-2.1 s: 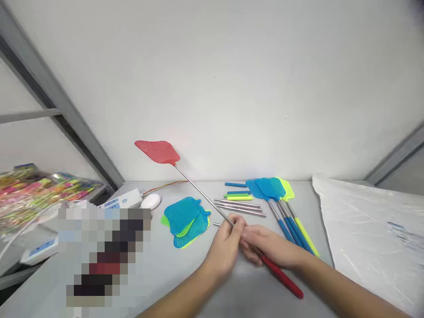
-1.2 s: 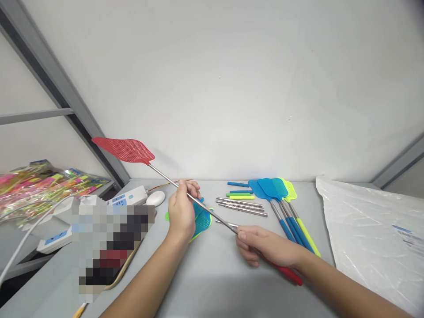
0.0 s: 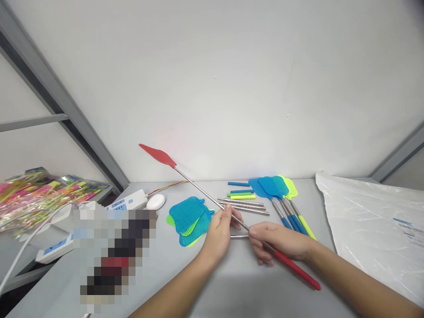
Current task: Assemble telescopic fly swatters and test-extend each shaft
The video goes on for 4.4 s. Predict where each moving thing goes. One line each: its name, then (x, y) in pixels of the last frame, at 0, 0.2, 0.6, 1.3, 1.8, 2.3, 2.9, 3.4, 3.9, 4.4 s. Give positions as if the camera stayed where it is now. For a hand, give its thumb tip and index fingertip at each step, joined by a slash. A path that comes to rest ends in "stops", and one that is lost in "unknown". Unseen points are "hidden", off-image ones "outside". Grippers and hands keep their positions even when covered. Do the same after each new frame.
red telescopic fly swatter: (224, 209) (213, 202) (192, 197) (180, 185) (194, 179) (207, 192) (173, 181) (168, 172) (156, 176) (163, 175)
left hand: (230, 204)/(241, 219) (235, 209)/(242, 220) (240, 217)/(242, 239) (193, 182)/(197, 203) (218, 197)/(224, 209) (238, 206)/(245, 218) (199, 191)/(213, 201) (218, 200)/(228, 207) (189, 186)/(199, 191) (200, 194)/(211, 200)
right hand: (250, 231)/(261, 247) (253, 231)/(264, 244) (253, 234)/(263, 247) (256, 232)/(270, 241) (256, 225)/(269, 234) (251, 221)/(259, 242) (258, 234)/(273, 246) (254, 228)/(265, 242) (258, 230)/(272, 239) (249, 240)/(263, 242)

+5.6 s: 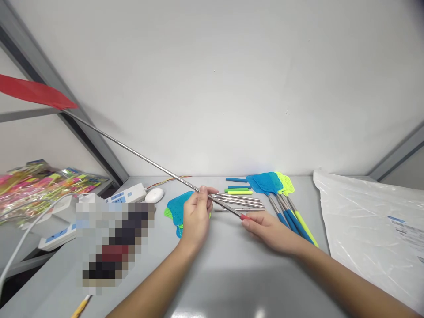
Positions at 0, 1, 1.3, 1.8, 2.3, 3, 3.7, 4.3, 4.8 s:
red telescopic fly swatter: (166, 170) (168, 176) (172, 177) (178, 179) (193, 187) (194, 190) (219, 197) (229, 197) (286, 192)
left hand: (205, 187)/(217, 194) (201, 186)/(207, 194) (221, 195)/(226, 202) (185, 178)/(193, 184) (229, 202)/(233, 208) (181, 178)/(190, 183) (180, 180)/(189, 191) (232, 203)/(236, 207) (241, 217)/(240, 222)
right hand: (242, 221)/(254, 233) (246, 219)/(259, 232) (246, 219)/(258, 232) (246, 218)/(259, 231) (248, 219)/(261, 231) (245, 221)/(258, 233) (244, 219)/(256, 232) (245, 210)/(248, 220) (298, 200)/(295, 205)

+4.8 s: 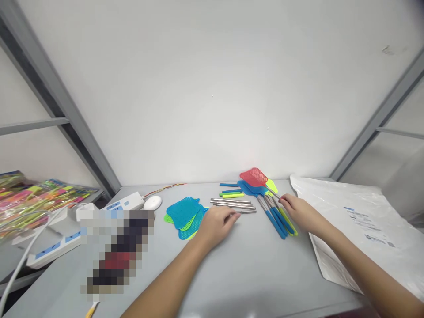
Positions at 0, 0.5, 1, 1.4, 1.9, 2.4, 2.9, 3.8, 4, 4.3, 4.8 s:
red telescopic fly swatter: (272, 193) (278, 205) (276, 202) stops
blue mesh swatter head: (183, 212) (183, 212) (183, 212) (183, 212) (192, 210) (221, 222) (236, 243) (231, 245) stops
steel telescopic shaft: (237, 212) (237, 212) (237, 212) (237, 212) (236, 220) (242, 199) (243, 199) (232, 201) (236, 208) (240, 219) (269, 206)
blue handle grip: (229, 185) (229, 185) (229, 185) (229, 185) (229, 185) (229, 185) (229, 185) (228, 197) (230, 209) (233, 213) (232, 222)
left hand: (238, 214)/(237, 219) (211, 197)/(211, 202) (206, 213)/(203, 201) (202, 211)/(198, 198) (205, 212)/(198, 195) (233, 231)/(229, 204) (251, 263)/(248, 231) (237, 221)/(233, 220) (230, 212)/(228, 213) (235, 217)/(235, 214) (237, 224)/(237, 223)
right hand: (281, 198)/(280, 203) (279, 205)/(283, 209) (231, 223)/(228, 214) (233, 221)/(231, 217) (232, 220)/(233, 222) (243, 203)/(241, 203) (239, 200)/(241, 206) (228, 201)/(233, 202) (231, 213)/(235, 217) (235, 223)/(233, 220) (263, 196)/(253, 201)

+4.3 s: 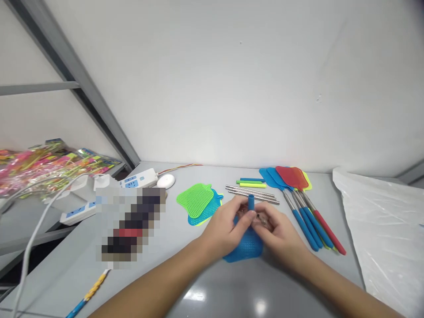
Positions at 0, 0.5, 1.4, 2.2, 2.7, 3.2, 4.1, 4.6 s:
steel telescopic shaft: (262, 220) (309, 213) (302, 207) (290, 213) (283, 207) (279, 209) (301, 194) (276, 216)
blue handle grip: (251, 208) (248, 218) (248, 223) (248, 224) (243, 219) (242, 219) (235, 206) (233, 202)
left hand: (254, 214)/(255, 209) (256, 222)/(256, 219) (260, 225)/(256, 229) (260, 227)/(255, 232) (257, 220)/(253, 223) (256, 220)/(251, 222) (245, 210)/(239, 211) (245, 208)/(245, 198)
right hand: (252, 220)/(250, 216) (298, 193)/(281, 198) (308, 186)/(295, 204) (286, 195)/(273, 210) (302, 190)/(283, 196) (292, 188)/(282, 197) (310, 180)/(304, 192) (266, 218)/(264, 214)

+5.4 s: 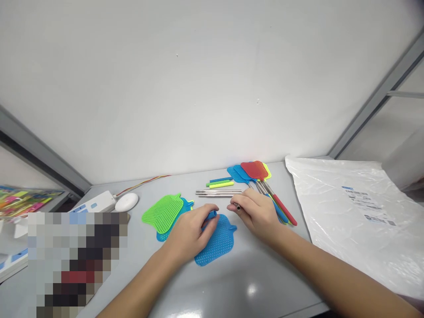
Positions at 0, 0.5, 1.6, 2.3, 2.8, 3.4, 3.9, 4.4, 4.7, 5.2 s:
steel telescopic shaft: (238, 206) (237, 205) (234, 214) (229, 226) (234, 226) (233, 201) (217, 205) (210, 222) (211, 222) (217, 224)
blue handle grip: (208, 216) (208, 215) (208, 210) (202, 205) (203, 206) (206, 210) (194, 213) (188, 219) (189, 219) (200, 223)
left hand: (217, 219)/(219, 212) (216, 217)/(218, 213) (211, 212)/(216, 206) (202, 206)/(210, 198) (204, 207)/(213, 199) (214, 214)/(216, 204) (169, 192)/(188, 190) (160, 185)/(187, 194) (161, 182)/(193, 193) (175, 189)/(208, 204)
right hand: (232, 207)/(230, 206) (232, 207)/(230, 206) (228, 223)/(225, 219) (228, 239)/(225, 234) (234, 239)/(229, 231) (238, 196)/(235, 197) (228, 199)/(236, 199) (217, 226)/(220, 227) (218, 228)/(223, 229) (219, 227)/(224, 231)

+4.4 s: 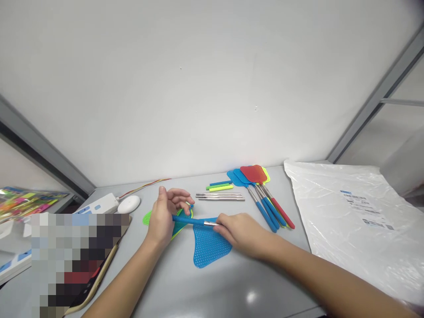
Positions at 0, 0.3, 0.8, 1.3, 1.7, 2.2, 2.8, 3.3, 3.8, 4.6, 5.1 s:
blue mesh swatter head: (213, 242) (213, 242) (213, 242) (213, 242) (213, 242) (213, 242) (216, 242) (222, 215) (246, 172) (243, 173) (243, 174)
steel telescopic shaft: (209, 223) (211, 224) (216, 226) (215, 215) (214, 207) (213, 196) (197, 195) (193, 196) (215, 204) (220, 207) (220, 208)
blue handle grip: (188, 220) (189, 220) (199, 225) (205, 228) (219, 219) (202, 213) (192, 215) (188, 215) hidden hidden hidden
left hand: (163, 187)/(188, 196) (163, 184)/(193, 195) (177, 191)/(208, 206) (184, 194)/(212, 209) (214, 213)/(220, 214) (204, 210)/(210, 212) (199, 204)/(201, 210) (198, 201)/(198, 215) (213, 211)/(217, 226) (217, 215)/(220, 229) (216, 215)/(220, 230)
right hand: (216, 228)/(219, 229) (217, 230)/(222, 231) (218, 229)/(223, 233) (219, 233)/(225, 236) (222, 221)/(226, 224) (226, 209)/(233, 184) (221, 251)/(215, 213) (226, 208)/(227, 200) (260, 172)/(260, 183) (256, 174)/(256, 184) (256, 174)/(255, 185)

